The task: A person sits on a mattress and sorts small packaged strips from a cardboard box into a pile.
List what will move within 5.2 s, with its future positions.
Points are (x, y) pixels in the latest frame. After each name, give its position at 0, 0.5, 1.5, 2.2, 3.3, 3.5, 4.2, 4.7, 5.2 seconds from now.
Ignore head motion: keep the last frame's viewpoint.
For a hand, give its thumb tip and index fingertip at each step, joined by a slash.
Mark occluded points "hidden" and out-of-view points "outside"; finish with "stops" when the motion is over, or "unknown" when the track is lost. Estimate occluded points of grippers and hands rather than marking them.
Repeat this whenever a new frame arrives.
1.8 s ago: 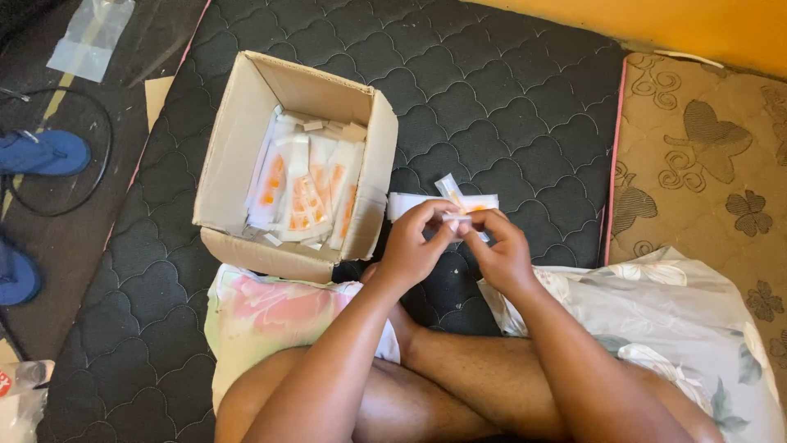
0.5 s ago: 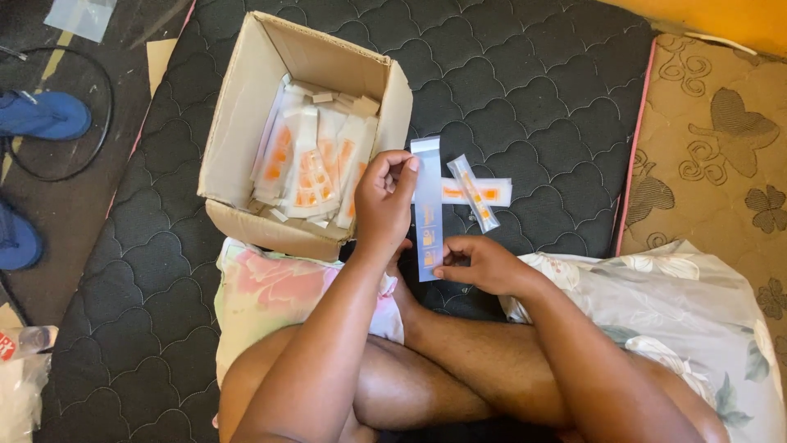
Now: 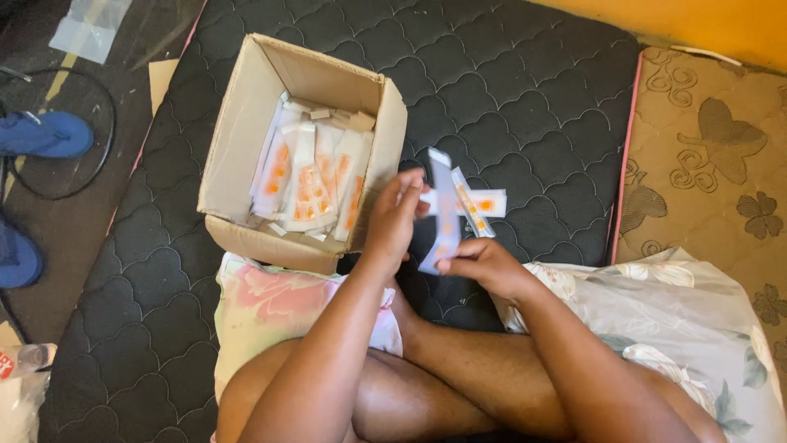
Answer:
translucent plastic sleeve with orange print: (445, 212) (491, 203) (495, 182) (470, 198) (438, 239) (429, 240) (425, 238) (457, 222) (494, 204)
left hand: (415, 181)/(422, 176) (464, 218)/(468, 223) (420, 198)/(426, 199) (414, 188)/(412, 180) (422, 187)/(429, 190) (412, 180)/(419, 180) (404, 176)/(411, 175) (420, 175)/(422, 173) (479, 217)/(474, 215)
right hand: (437, 268)/(435, 265) (475, 217)/(474, 231) (544, 192)/(543, 205) (517, 202)/(533, 186) (436, 260)/(443, 260) (431, 283)/(433, 278) (432, 300)/(435, 297) (451, 263)/(447, 258) (474, 217)/(470, 228)

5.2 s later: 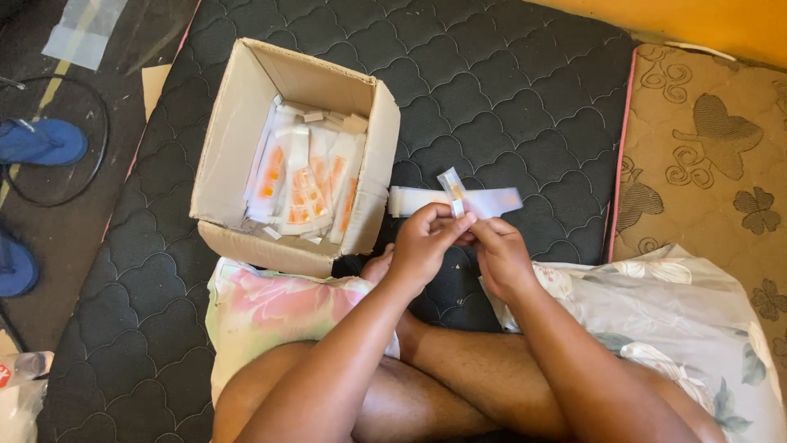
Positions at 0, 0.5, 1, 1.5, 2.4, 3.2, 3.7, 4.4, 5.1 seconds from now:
translucent plastic sleeve with orange print: (487, 203) (501, 189) (498, 179) (495, 179) (500, 206) (473, 183) (466, 185) (464, 233) (416, 219)
left hand: (471, 217)/(467, 215) (445, 205)/(446, 205) (429, 196)/(429, 195) (426, 197)/(425, 187) (458, 217)/(450, 198) (407, 193)/(407, 186) (405, 187)/(405, 181) (458, 214)/(458, 214) (394, 171)/(401, 175)
right hand: (467, 217)/(464, 228) (498, 201)/(492, 204) (564, 183)/(553, 184) (563, 183)/(556, 182) (467, 216)/(465, 216) (532, 192)/(535, 187) (528, 198)/(530, 186) (469, 216)/(468, 225) (428, 281)/(427, 277)

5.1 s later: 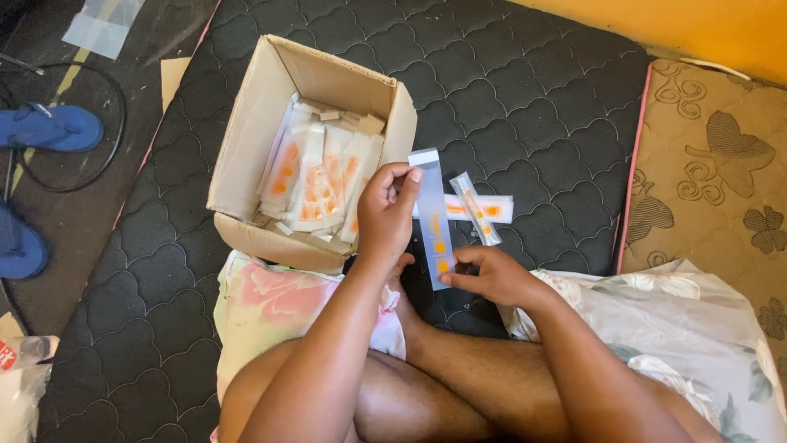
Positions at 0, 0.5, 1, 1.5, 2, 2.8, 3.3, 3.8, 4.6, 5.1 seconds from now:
translucent plastic sleeve with orange print: (433, 220) (439, 222) (495, 209) (502, 200) (498, 188) (478, 226) (470, 235) (433, 249) (430, 252) (475, 221)
left hand: (415, 171)/(421, 175) (420, 173)/(423, 163) (480, 222)/(476, 220) (452, 206)/(458, 218) (423, 194)/(431, 201) (471, 217)/(476, 225) (467, 212)/(471, 220) (417, 177)/(422, 187) (421, 179)/(423, 189) (440, 187)/(456, 198)
right hand: (440, 283)/(440, 278) (434, 288)/(433, 288) (489, 216)/(482, 228) (520, 205)/(504, 206) (559, 194)/(552, 201) (491, 223)/(485, 223) (486, 219)/(483, 236) (434, 292)/(440, 290) (433, 300)/(438, 303) (482, 228)/(477, 247)

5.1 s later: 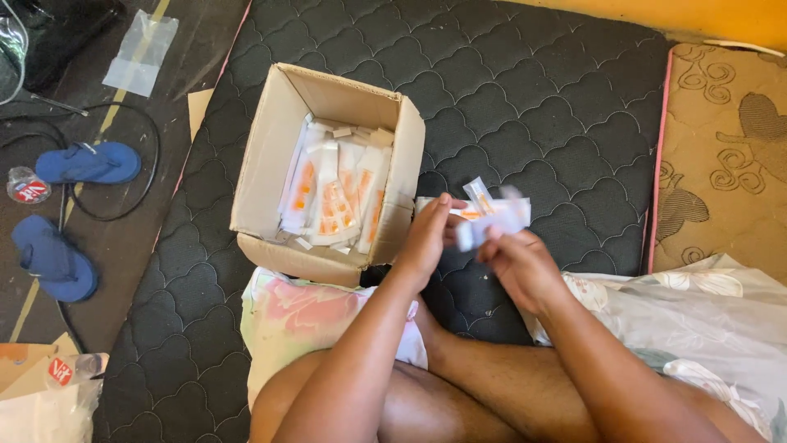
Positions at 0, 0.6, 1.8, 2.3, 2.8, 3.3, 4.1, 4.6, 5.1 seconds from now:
translucent plastic sleeve with orange print: (489, 225) (518, 213) (473, 213) stops
narrow clear packet with orange print: (483, 202) (483, 202) (483, 202) (493, 246) (546, 219) (486, 237) (494, 221) stops
translucent plastic sleeve with orange print: hidden hidden hidden hidden hidden hidden (328, 204) (305, 186) (491, 232)
left hand: (447, 194)/(466, 204) (468, 211)/(466, 206) (474, 281)/(457, 240) (464, 262)/(443, 231) (466, 265)/(443, 236) (470, 267)/(444, 240) (205, 190)/(227, 180) (231, 190)/(243, 181) (458, 240)/(455, 234)
right hand: (493, 232)/(490, 252) (503, 213)/(495, 224) (530, 222)/(537, 220) (502, 236)/(536, 220) (548, 237)/(561, 213) (496, 259)/(503, 230) (329, 207)/(345, 198) (317, 178)/(314, 178) (528, 248)/(522, 233)

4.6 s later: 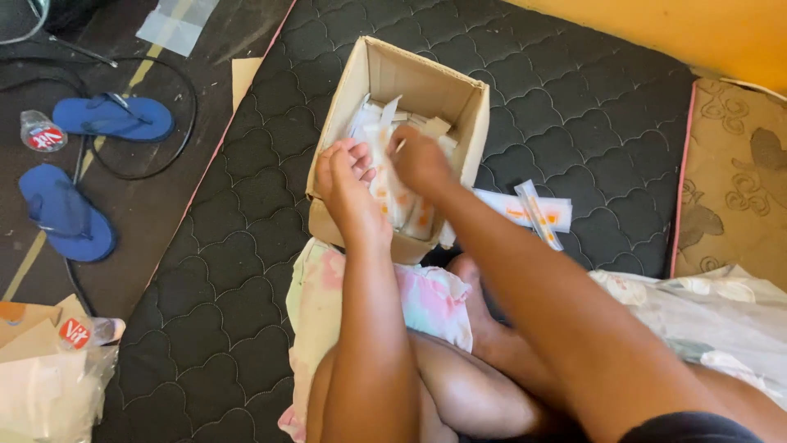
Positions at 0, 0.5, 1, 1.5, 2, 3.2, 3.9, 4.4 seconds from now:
translucent plastic sleeve with orange print: (384, 160) (583, 217) (576, 226) (601, 222) (563, 208) (543, 205) (558, 232) (525, 219)
left hand: (341, 148)/(349, 142) (554, 222)/(548, 217) (562, 230)/(560, 234) (578, 218)/(567, 221) (538, 206)/(527, 211) (539, 200)/(528, 202) (555, 213)/(555, 221) (512, 176)/(516, 182)
right hand: (398, 153)/(393, 154) (620, 234)/(610, 222) (579, 261)/(574, 255) (573, 223)/(568, 227) (597, 216)/(592, 219) (599, 221)/(607, 203) (568, 232)/(566, 241) (537, 282)/(537, 280)

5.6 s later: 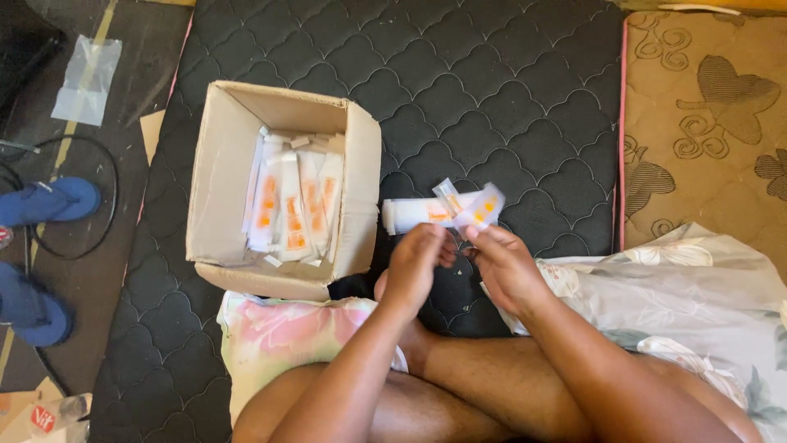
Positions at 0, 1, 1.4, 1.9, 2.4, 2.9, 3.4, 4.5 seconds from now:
translucent plastic sleeve with orange print: (477, 210) (458, 201) (452, 200) (447, 202) (424, 225) (484, 398) outside (605, 317)
left hand: (439, 226)/(452, 237) (387, 221)/(389, 231) (378, 217)/(383, 225) (373, 217)/(376, 221) (376, 210)/(381, 208) (453, 344)/(461, 334) outside (450, 322)/(476, 317)
right hand: (471, 231)/(464, 230) (518, 199)/(513, 201) (516, 201)/(512, 202) (511, 204)/(510, 200) (480, 235)/(490, 199) (482, 376)/(480, 391) outside (521, 338)/(519, 353)

